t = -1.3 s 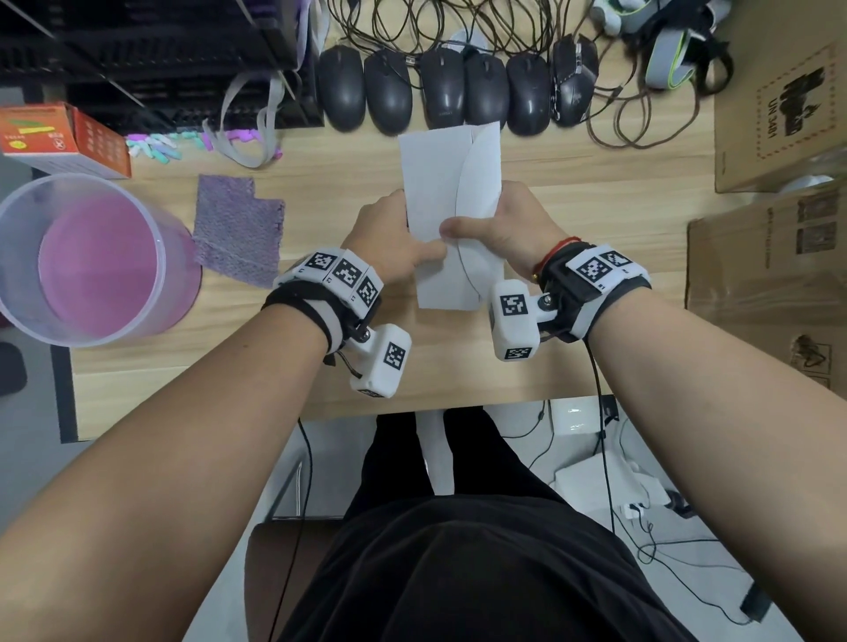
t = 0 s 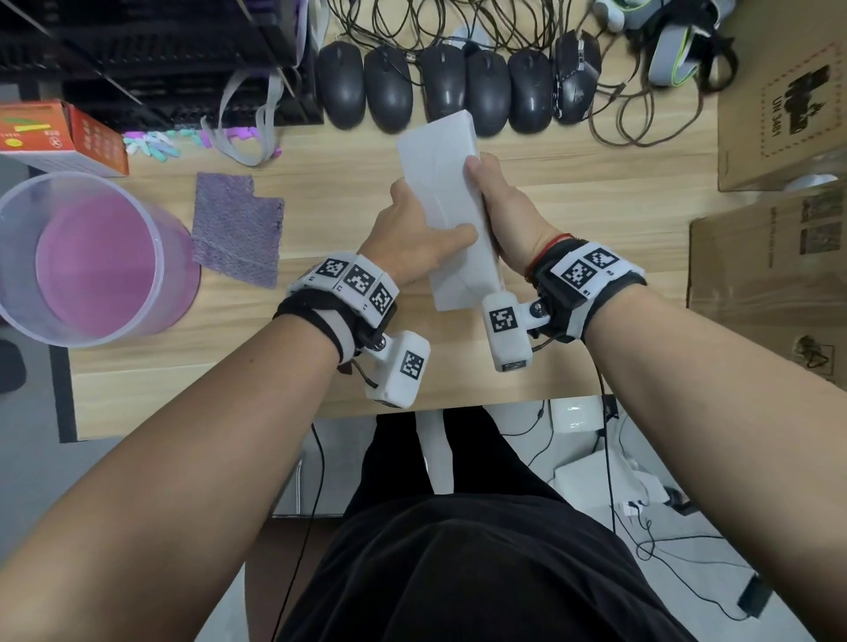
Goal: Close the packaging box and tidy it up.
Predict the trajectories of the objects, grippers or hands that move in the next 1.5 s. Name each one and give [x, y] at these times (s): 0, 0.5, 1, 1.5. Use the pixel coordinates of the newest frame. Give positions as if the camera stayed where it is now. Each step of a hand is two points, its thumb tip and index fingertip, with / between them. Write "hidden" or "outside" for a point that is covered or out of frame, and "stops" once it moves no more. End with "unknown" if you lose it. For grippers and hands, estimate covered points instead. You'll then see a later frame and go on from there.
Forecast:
white packaging box: [450, 210] [439, 222] [444, 246] [443, 244]
left hand: [471, 224]/[417, 195] [463, 251]/[422, 212] [416, 287]/[414, 198] [405, 287]/[403, 225]
right hand: [463, 161]/[446, 181] [439, 226]/[421, 217] [447, 285]/[444, 224] [480, 277]/[476, 219]

